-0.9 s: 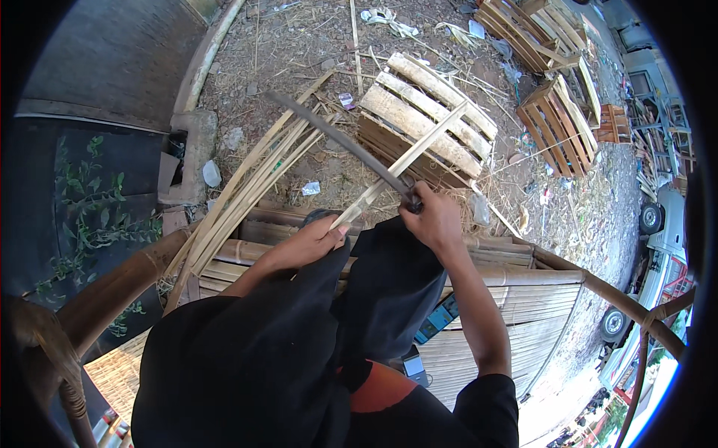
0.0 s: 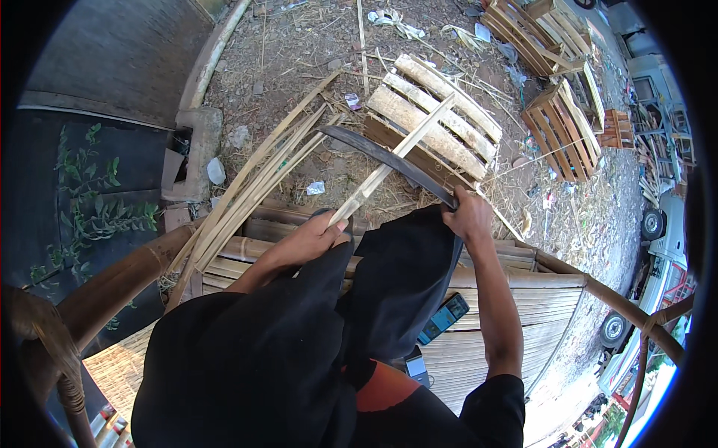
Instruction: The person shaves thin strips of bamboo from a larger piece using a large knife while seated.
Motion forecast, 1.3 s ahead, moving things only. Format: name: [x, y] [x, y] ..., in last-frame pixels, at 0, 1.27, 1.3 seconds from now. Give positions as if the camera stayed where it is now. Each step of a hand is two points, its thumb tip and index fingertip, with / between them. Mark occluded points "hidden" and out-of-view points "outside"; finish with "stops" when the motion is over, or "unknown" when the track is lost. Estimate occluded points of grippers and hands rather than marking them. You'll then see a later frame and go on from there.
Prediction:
large curved knife: [393, 159] [447, 124] [464, 114]
right hand: [442, 207]/[454, 197] [459, 191]/[469, 183] [472, 188]/[481, 184]

